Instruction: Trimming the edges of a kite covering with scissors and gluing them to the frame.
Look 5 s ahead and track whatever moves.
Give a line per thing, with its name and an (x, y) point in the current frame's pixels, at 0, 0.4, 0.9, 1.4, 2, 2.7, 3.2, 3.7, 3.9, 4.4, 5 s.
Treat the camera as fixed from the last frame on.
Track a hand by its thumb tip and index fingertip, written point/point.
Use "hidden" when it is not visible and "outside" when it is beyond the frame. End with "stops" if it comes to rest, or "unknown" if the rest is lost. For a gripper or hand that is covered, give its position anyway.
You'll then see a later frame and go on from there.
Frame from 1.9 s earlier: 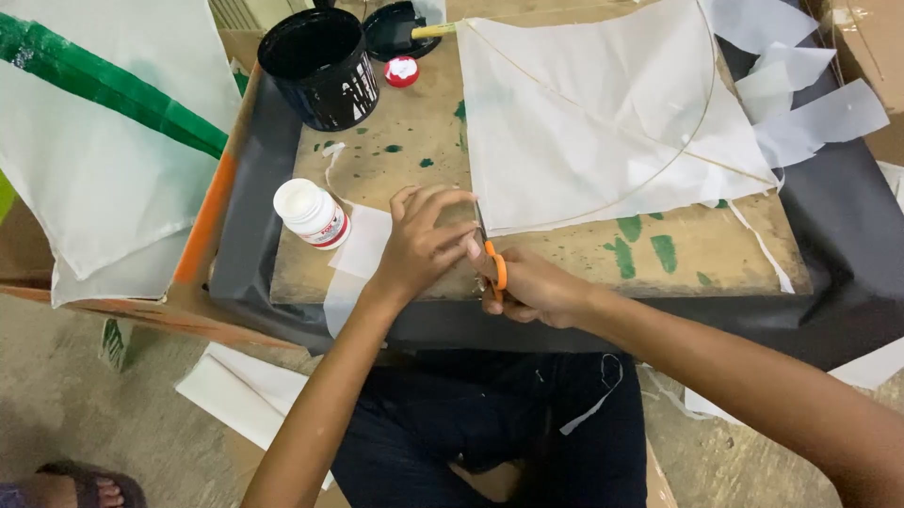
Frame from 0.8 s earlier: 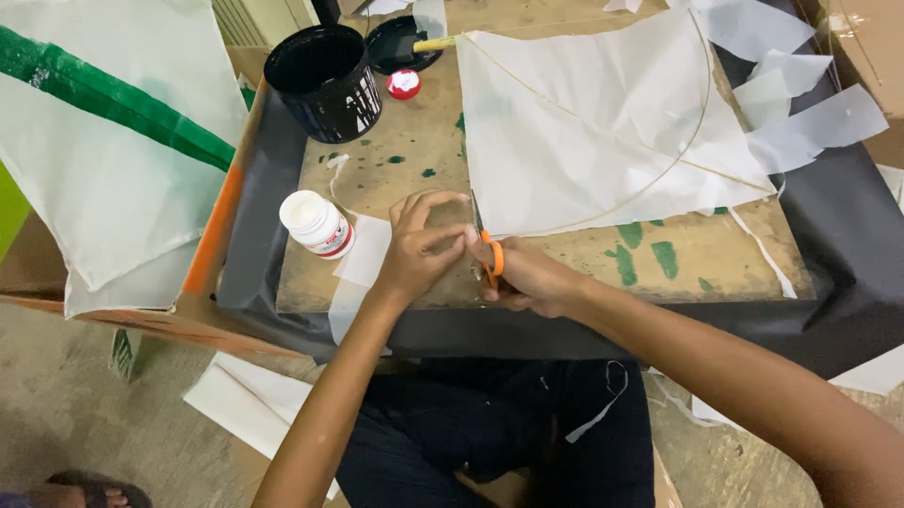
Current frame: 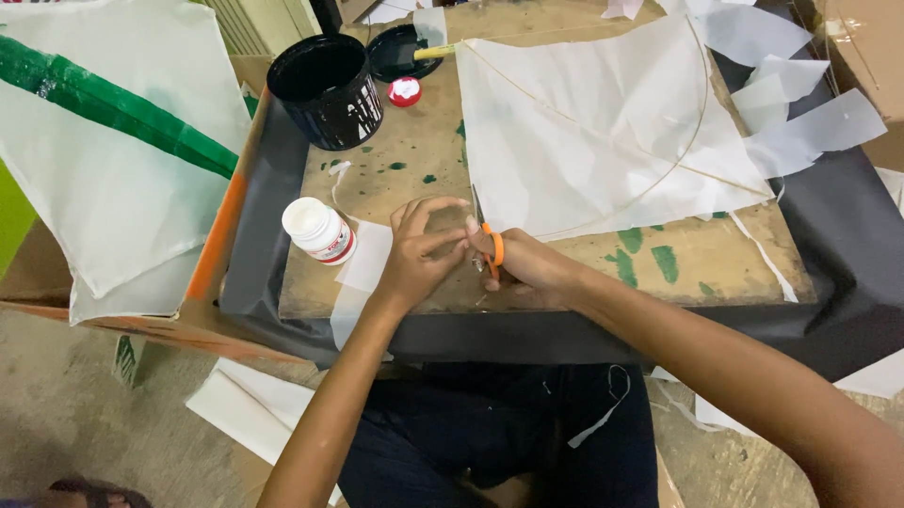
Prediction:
orange-handled scissors: (489, 237) (489, 232) (497, 243) (498, 210) (485, 211) (484, 204) (485, 202) (482, 199) (482, 197) (476, 195) (470, 191)
plain white kite with bamboo frame: (593, 134) (594, 136) (592, 132) (595, 127) (581, 114) (584, 112) (582, 112) (580, 110) (571, 109) (563, 107) (560, 107)
left hand: (475, 238)/(473, 235) (475, 240)/(473, 239) (455, 221)/(458, 218) (469, 221)/(471, 218) (466, 227)/(470, 224) (469, 227)/(470, 225) (472, 232)/(475, 225) (472, 232)/(477, 228) (475, 236)/(479, 235) (473, 232)/(476, 230) (470, 232)/(472, 231)
right hand: (464, 219)/(479, 268) (464, 219)/(479, 265) (486, 219)/(500, 280) (482, 179)/(492, 237) (463, 209)/(484, 252) (460, 200)/(484, 248) (462, 195)/(484, 243) (458, 194)/(484, 243) (455, 192)/(482, 240) (448, 191)/(479, 233) (442, 191)/(472, 230)

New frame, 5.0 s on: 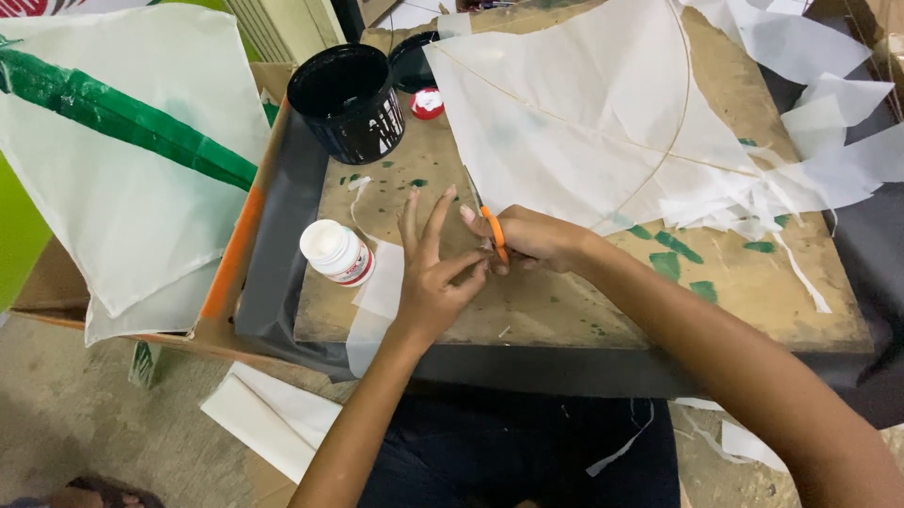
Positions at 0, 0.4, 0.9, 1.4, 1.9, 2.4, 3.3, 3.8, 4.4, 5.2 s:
orange-handled scissors: (487, 216) (482, 214) (480, 212) (471, 211) (464, 209) (462, 206) (465, 200) (464, 197) (460, 188) (455, 184)
plain white kite with bamboo frame: (586, 131) (585, 129) (583, 128) (567, 127) (557, 127) (557, 127) (563, 128) stops
left hand: (487, 258)/(489, 257) (487, 255)/(489, 256) (483, 255)/(484, 256) (484, 255)/(484, 255) (483, 254)/(483, 253) (483, 252)/(485, 251) (485, 256)/(489, 254) (486, 257)/(489, 255) (492, 265)/(495, 264) (497, 274)/(501, 271)
right hand: (458, 216)/(489, 256) (454, 224)/(489, 255) (454, 211)/(485, 253) (461, 237)/(487, 257) (474, 239)/(482, 249) (475, 235)/(481, 251) (473, 230)/(481, 240) (477, 225)/(480, 237) (467, 220)/(470, 232) (440, 202)/(466, 225)

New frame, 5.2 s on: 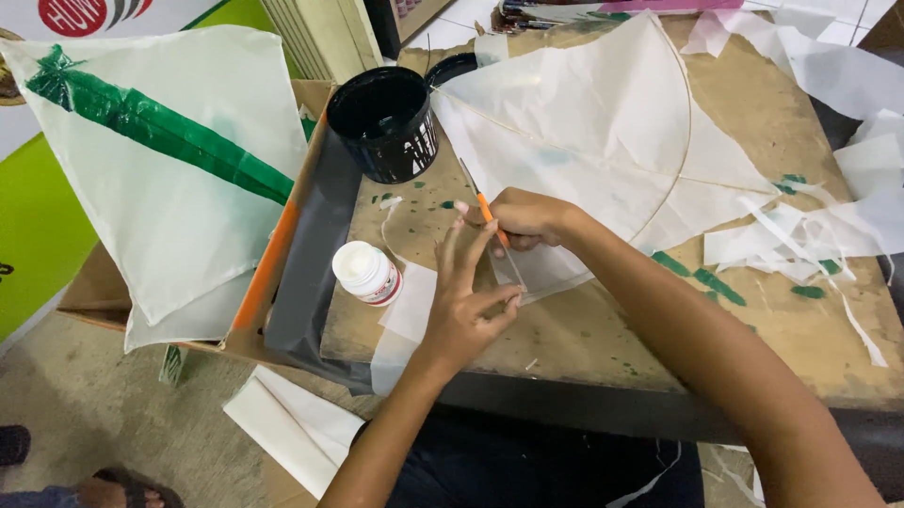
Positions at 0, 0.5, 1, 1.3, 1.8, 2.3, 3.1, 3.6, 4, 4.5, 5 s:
orange-handled scissors: (482, 202) (490, 203) (557, 157) (576, 167) (628, 200) (550, 210) (543, 227) (527, 221) (526, 220) (523, 216) (519, 212)
plain white kite with bamboo frame: (593, 157) (598, 155) (578, 158) (593, 162) (637, 183) (634, 183) (634, 183) (633, 177) (631, 178) (627, 180) (621, 178)
thin white strip of kite covering: (514, 271) (503, 270) (454, 213) (472, 224) (496, 239) hidden hidden (510, 226) (501, 205) stops
left hand: (519, 293)/(524, 290) (507, 290)/(507, 290) (435, 202)/(415, 211) (435, 179)/(419, 201) (481, 218)/(463, 220) (499, 230)/(491, 227) (499, 226)/(499, 219) (505, 223)/(493, 221) (501, 215)/(498, 220) (500, 223)/(503, 231) (500, 223)/(505, 233)
right hand: (465, 218)/(490, 242) (472, 211)/(500, 238) (561, 150)/(524, 191) (562, 174)/(544, 184) (608, 220)/(586, 217) (549, 182)/(575, 248) (526, 211)/(567, 262) (505, 217)/(541, 257) (510, 212)/(543, 259) (501, 204)/(539, 247) (496, 217)/(538, 254)

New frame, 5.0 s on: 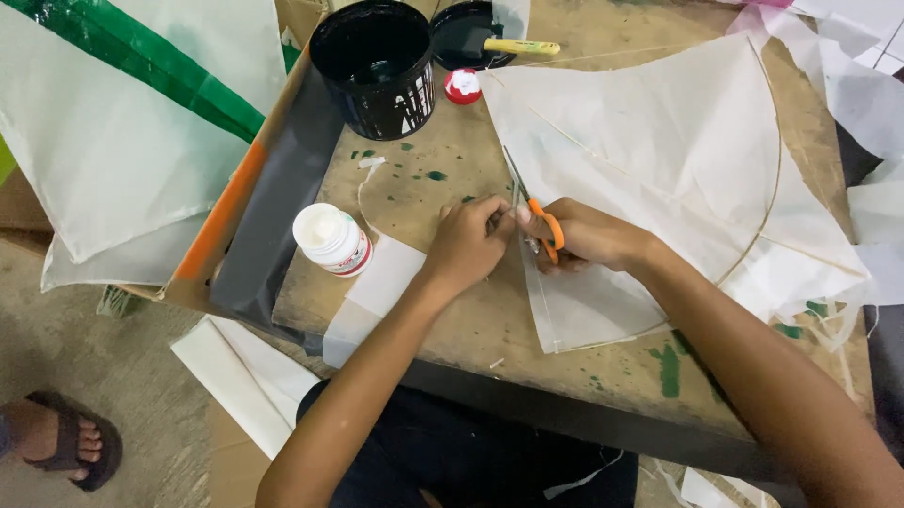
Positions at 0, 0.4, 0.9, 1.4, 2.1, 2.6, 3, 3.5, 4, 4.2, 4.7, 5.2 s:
orange-handled scissors: (534, 207) (533, 207) (531, 208) (529, 205) (528, 201) (527, 199) (525, 197) (522, 194) (521, 188) (517, 188) (511, 184) (508, 177)
thin white strip of kite covering: (514, 199) (512, 197) (511, 196) (513, 197) (513, 197) (513, 197) (510, 194) (506, 188) (506, 187) (504, 186) (516, 222) (518, 226)
left hand: (509, 215)/(513, 226) (503, 214)/(507, 225) (508, 219)/(511, 228) (514, 220)/(516, 233) (513, 225)/(517, 234) (510, 229)/(517, 238) (503, 230)/(511, 237) (504, 233)/(512, 244) (508, 232)/(516, 245) (509, 232)/(512, 248) (509, 235)/(510, 251) (517, 234)/(517, 252)
right hand: (508, 210)/(547, 258) (506, 216)/(551, 256) (504, 220)/(553, 258) (503, 226)/(551, 254) (500, 223)/(547, 249) (498, 223)/(545, 249) (499, 212)/(544, 244) (495, 208)/(545, 240) (490, 204)/(543, 234) (487, 208)/(542, 237) (482, 199)/(530, 232) (477, 188)/(531, 222)

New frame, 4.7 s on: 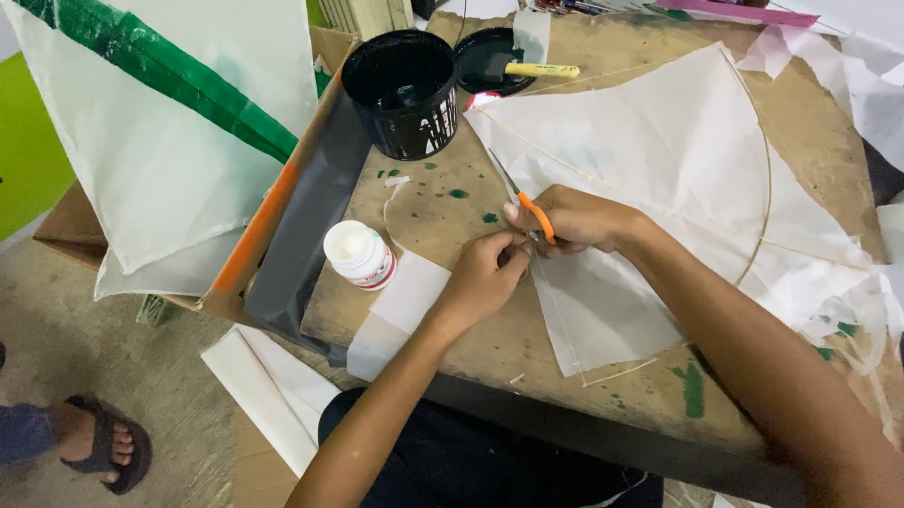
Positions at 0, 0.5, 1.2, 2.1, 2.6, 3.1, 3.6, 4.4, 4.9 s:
orange-handled scissors: (524, 199) (521, 192) (513, 195) (507, 192) (502, 195) (499, 196) (491, 191) (492, 181) (593, 160)
plain white kite with bamboo frame: (661, 202) (658, 198) (654, 200) (649, 197) (649, 196) (643, 195) (635, 196) (640, 192) (643, 196)
thin white strip of kite covering: (528, 236) (530, 240) (528, 238) (526, 237) (524, 237) (521, 237) (509, 229) (492, 233) (473, 238)
left hand: (522, 248)/(523, 264) (529, 247)/(529, 265) (530, 251)/(534, 266) (532, 260)/(535, 274) (536, 267)/(534, 282) (537, 271)/(535, 289) (531, 270)/(530, 290) (540, 279)/(540, 295) (492, 216)/(487, 244)
right hand: (496, 214)/(542, 246) (491, 203)/(543, 236) (487, 216)/(540, 234) (490, 212)/(541, 223) (492, 218)/(541, 224) (484, 223)/(537, 223) (476, 213)/(526, 216) (477, 203)/(527, 213) (598, 155)/(556, 192)

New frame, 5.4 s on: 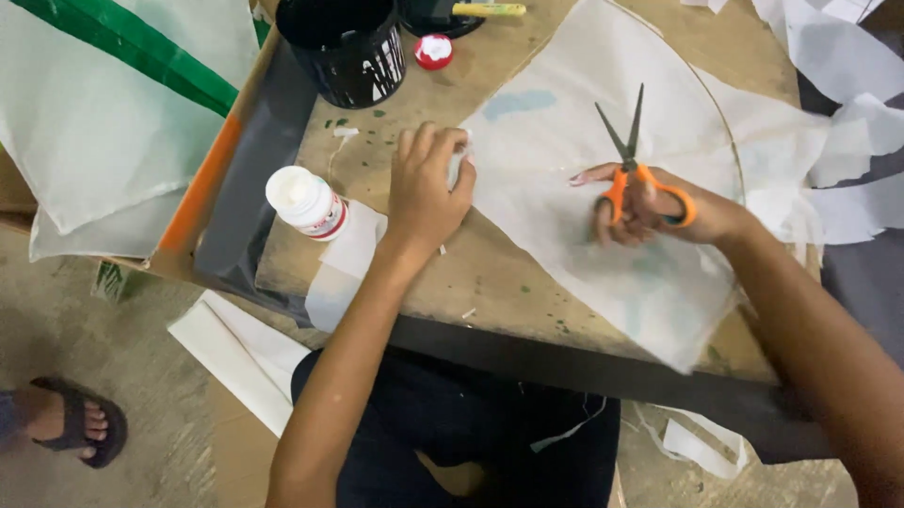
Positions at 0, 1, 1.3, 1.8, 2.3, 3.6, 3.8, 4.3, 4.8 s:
orange-handled scissors: (630, 169) (604, 157) (563, 189) (563, 186) (555, 198) (590, 172) (581, 167) (609, 149) (765, 182)
plain white kite with bamboo frame: (643, 162) (629, 157) (636, 142) (622, 151) (622, 151) (613, 154) (610, 158) (624, 171) (597, 175)
thin white strip of kite covering: (458, 169) (437, 186) (457, 141) (440, 160) (423, 173) (495, 162) (491, 162) (495, 155) (689, 178)
left hand: (467, 158)/(468, 143) (443, 164)/(443, 128) (459, 159)/(455, 117) (427, 154)/(435, 121) (396, 124)/(389, 130) (511, 189)/(506, 172) (506, 193)/(505, 176) (513, 184)/(510, 168) (704, 211)/(683, 198)
right hand: (652, 190)/(582, 177) (572, 199)/(544, 130) (552, 232)/(513, 188) (552, 230)/(515, 193) (540, 240)/(506, 209) (577, 225)/(595, 140) (583, 221)/(600, 126) (624, 185)/(610, 157) (789, 220)/(787, 179)

